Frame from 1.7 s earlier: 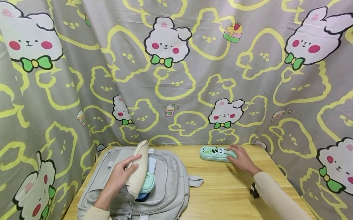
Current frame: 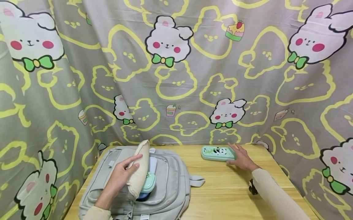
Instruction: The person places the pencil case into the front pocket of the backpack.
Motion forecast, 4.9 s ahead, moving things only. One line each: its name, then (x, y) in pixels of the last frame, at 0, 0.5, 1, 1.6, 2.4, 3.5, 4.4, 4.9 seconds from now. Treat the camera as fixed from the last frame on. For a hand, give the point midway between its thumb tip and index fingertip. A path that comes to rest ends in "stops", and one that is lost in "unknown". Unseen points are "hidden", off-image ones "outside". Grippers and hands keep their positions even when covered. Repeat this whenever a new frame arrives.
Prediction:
mint green panda pencil case: (218, 153) (218, 153) (219, 153) (218, 153) (219, 153) (217, 157) (210, 158) (206, 158)
right hand: (229, 154) (229, 155) (229, 155) (229, 155) (229, 156) (228, 159) (221, 160) (216, 159)

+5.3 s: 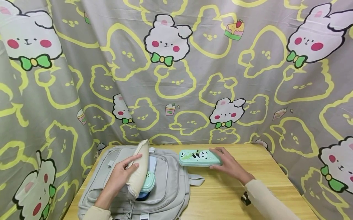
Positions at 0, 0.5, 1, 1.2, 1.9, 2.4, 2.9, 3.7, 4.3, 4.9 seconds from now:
mint green panda pencil case: (200, 158) (194, 159) (185, 161) (181, 161) (175, 163) (171, 164) (169, 163) (166, 163) (162, 163) (160, 163)
right hand: (211, 159) (205, 160) (195, 161) (192, 162) (185, 164) (182, 164) (180, 164) (176, 164) (172, 164) (169, 164)

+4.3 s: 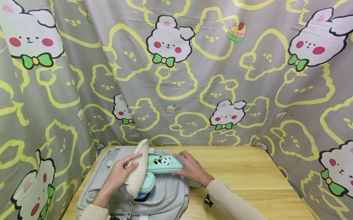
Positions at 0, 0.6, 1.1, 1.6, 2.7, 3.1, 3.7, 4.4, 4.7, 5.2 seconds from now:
mint green panda pencil case: (162, 164) (160, 164) (160, 164) (162, 165) (162, 165) (160, 165) (156, 164) stops
right hand: (172, 165) (169, 165) (170, 166) (174, 166) (177, 166) (174, 166) (167, 165) (160, 165) (158, 165) (155, 165)

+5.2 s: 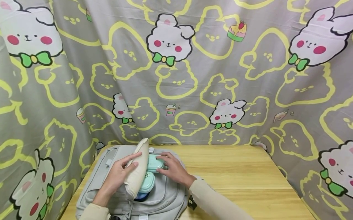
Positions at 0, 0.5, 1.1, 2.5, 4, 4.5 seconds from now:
right hand: (155, 164) (155, 165) (157, 165) (150, 165) (156, 166) (168, 166)

